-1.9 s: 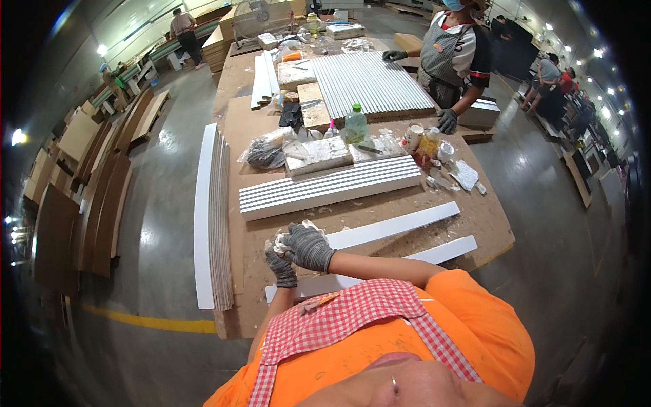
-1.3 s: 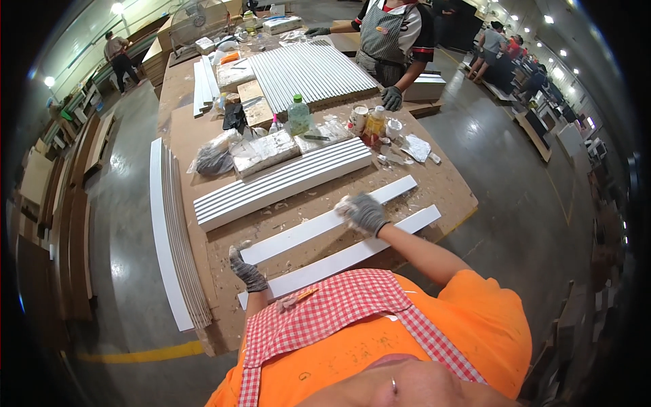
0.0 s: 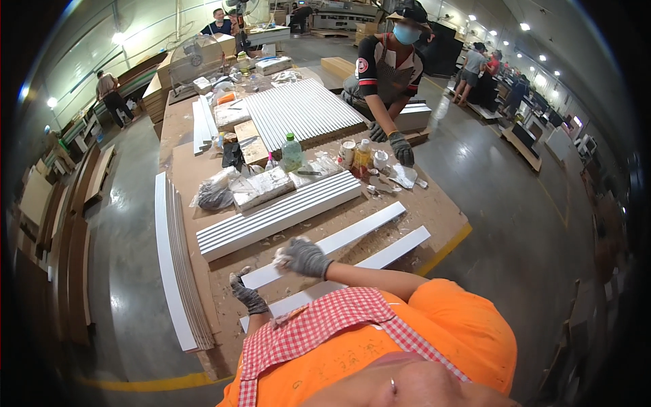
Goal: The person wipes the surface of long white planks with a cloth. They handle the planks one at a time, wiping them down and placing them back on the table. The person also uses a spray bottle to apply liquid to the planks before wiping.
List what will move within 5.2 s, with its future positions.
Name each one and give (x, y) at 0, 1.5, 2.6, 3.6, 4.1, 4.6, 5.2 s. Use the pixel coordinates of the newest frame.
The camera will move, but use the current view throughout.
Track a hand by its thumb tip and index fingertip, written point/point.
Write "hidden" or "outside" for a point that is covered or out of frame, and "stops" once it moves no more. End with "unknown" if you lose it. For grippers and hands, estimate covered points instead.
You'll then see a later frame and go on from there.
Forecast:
crumpled white cloth: (287, 256) (341, 237) (338, 234) (341, 232) (302, 259) (369, 234) (371, 234)
left hand: (229, 276)/(244, 270) (232, 280)/(247, 275) (232, 279)/(245, 275) (240, 276)/(249, 273) (240, 272)/(247, 268) (238, 276)/(244, 271) (253, 265)/(251, 266)
right hand: (283, 266)/(282, 256) (339, 247)/(330, 236) (335, 238)/(332, 232) (340, 236)/(335, 230) (302, 261)/(299, 259) (370, 235)/(373, 229) (374, 234)/(374, 227)

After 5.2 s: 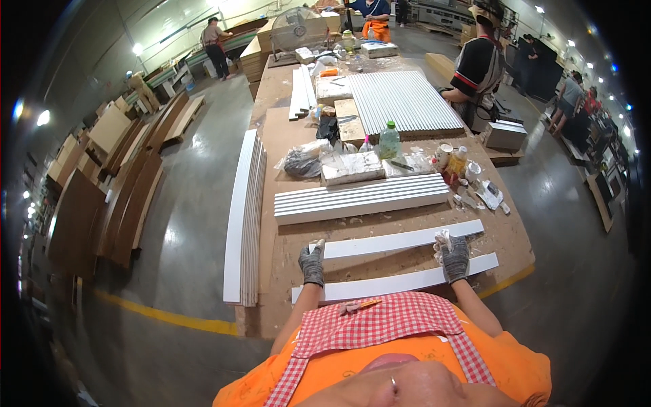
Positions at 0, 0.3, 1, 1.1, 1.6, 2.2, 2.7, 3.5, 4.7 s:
left hand: (321, 241)/(319, 242) (322, 244)/(319, 245) (311, 245)/(316, 244) (313, 244)/(319, 245) (302, 244)/(313, 244) (320, 239)/(318, 240) (315, 240)/(316, 242) (304, 240)/(315, 240) (309, 244)/(315, 244)

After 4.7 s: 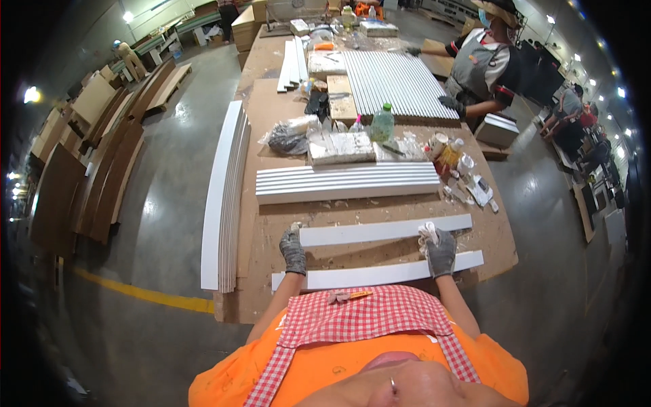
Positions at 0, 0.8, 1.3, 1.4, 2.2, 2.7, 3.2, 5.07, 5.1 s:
crumpled white cloth: (427, 236) (411, 224) (408, 108) (397, 91) (380, 101) (382, 101) (377, 107) (389, 96) (393, 92)
right hand: (430, 239)/(435, 230) (410, 224)/(411, 217) (408, 104)/(413, 98) (395, 88)/(400, 84) (381, 104)/(386, 95) (383, 103)/(390, 95) (379, 109)/(389, 103) (391, 97)/(398, 94) (394, 93)/(401, 92)

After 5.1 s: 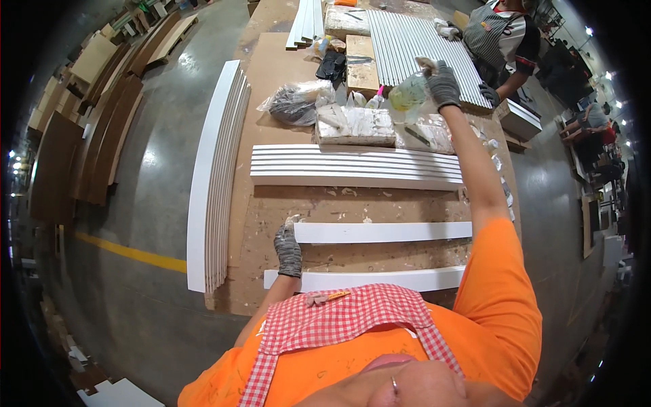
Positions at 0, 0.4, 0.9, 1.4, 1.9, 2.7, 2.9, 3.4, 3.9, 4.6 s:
long white plank: (392, 232) (389, 230) (392, 230) (388, 234) (393, 230) (403, 225) stops
crumpled white cloth: (425, 66) (477, 121) (449, 70) (409, 77) (387, 108) (372, 222) (318, 220) (355, 220) (541, 212) (521, 228)
green-capped plastic bottle: (410, 93) (488, 77) (424, 87) (411, 104) (416, 102) stops
left hand: (288, 221)/(298, 218) (291, 220)/(299, 216) (288, 217)/(299, 215) (287, 222)/(297, 220) (294, 222)/(298, 217) (299, 210)/(304, 211) (297, 208)/(299, 204) (296, 210)/(300, 208) (294, 215)/(297, 208) (297, 206)/(304, 207)
right hand: (426, 67)/(435, 67) (503, 112)/(494, 104) (447, 69)/(457, 66) (411, 79)/(420, 70) (382, 114)/(384, 108) (368, 227)/(378, 223) (316, 233)/(321, 220) (355, 229)/(361, 216) (543, 206)/(562, 199) (530, 213)/(529, 200)

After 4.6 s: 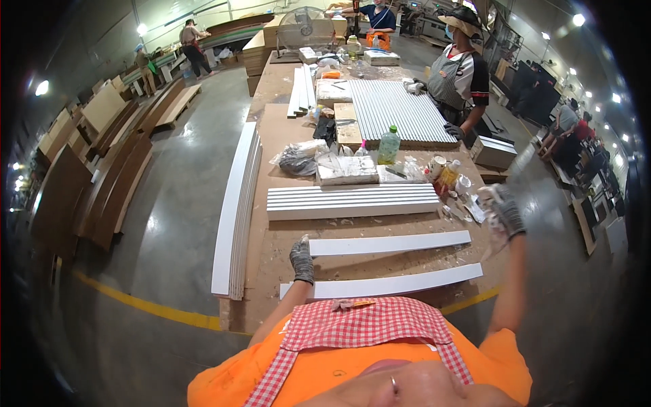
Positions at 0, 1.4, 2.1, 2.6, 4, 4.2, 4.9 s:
long white plank: (392, 243) (388, 244) (390, 244) (391, 245) (389, 242) (389, 242) (392, 263)
crumpled white cloth: (491, 214) (313, 245) (376, 241) (316, 251) (344, 244) (363, 222) (359, 239)
left hand: (303, 237)/(309, 239) (299, 239)/(305, 239) (300, 239)/(306, 239) (299, 243)/(303, 239) (307, 242)/(308, 236) (316, 246)/(315, 234) (309, 279)/(309, 281)
right hand: (494, 199)/(490, 189) (317, 253)/(318, 244) (372, 243)/(372, 239) (320, 255)/(320, 245) (339, 242)/(337, 238) (363, 200)/(364, 187) (404, 272)/(400, 253)

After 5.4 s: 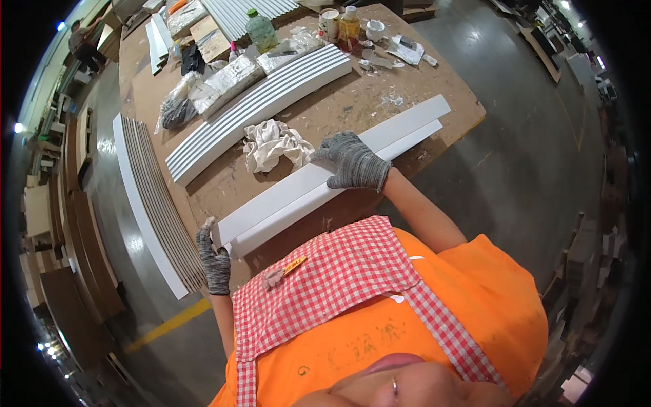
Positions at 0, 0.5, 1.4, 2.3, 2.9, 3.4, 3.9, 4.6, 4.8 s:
long white plank: (328, 169) (332, 185) (337, 185) (344, 186) (326, 191) (329, 190) (326, 194) (332, 197) (329, 199)
left hand: (219, 250)/(215, 223) (255, 253)/(239, 228) (262, 251)/(248, 229) (221, 234)/(223, 226) (229, 243)/(236, 239) (232, 245)/(229, 238) (227, 253)/(227, 242) (233, 263)/(231, 246) (230, 261)/(228, 245)
right hand: (330, 181)/(317, 157) (334, 194)/(321, 175) (337, 174)/(340, 144) (451, 103)/(454, 113) (428, 108)/(435, 112) (433, 107)/(438, 112) (350, 86)/(347, 82) (271, 58)/(292, 48) (285, 53)/(294, 50)

